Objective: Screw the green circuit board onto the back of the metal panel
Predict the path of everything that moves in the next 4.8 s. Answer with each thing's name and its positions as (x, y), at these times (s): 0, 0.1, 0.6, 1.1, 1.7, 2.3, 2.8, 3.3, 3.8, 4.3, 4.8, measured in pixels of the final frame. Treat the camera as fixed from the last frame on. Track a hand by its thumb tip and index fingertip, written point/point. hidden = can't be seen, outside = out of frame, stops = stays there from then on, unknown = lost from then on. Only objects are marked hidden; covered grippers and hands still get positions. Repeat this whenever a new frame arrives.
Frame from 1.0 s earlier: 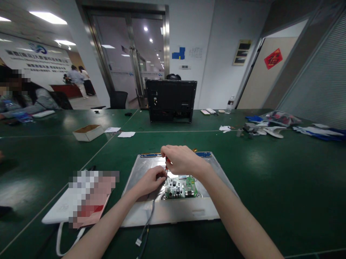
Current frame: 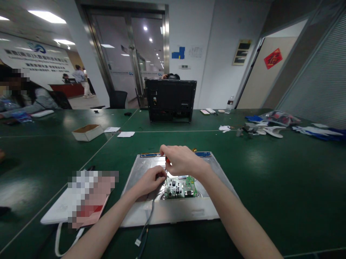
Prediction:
right hand: (168, 164)/(163, 156) (167, 162)/(163, 155) (166, 161)/(163, 156) (164, 163)/(165, 156) (159, 157)/(167, 156) (161, 163)/(162, 157) (169, 162)/(167, 157) (167, 162)/(162, 155) (163, 159)/(163, 156) (157, 161)/(165, 157) (167, 164)/(163, 157)

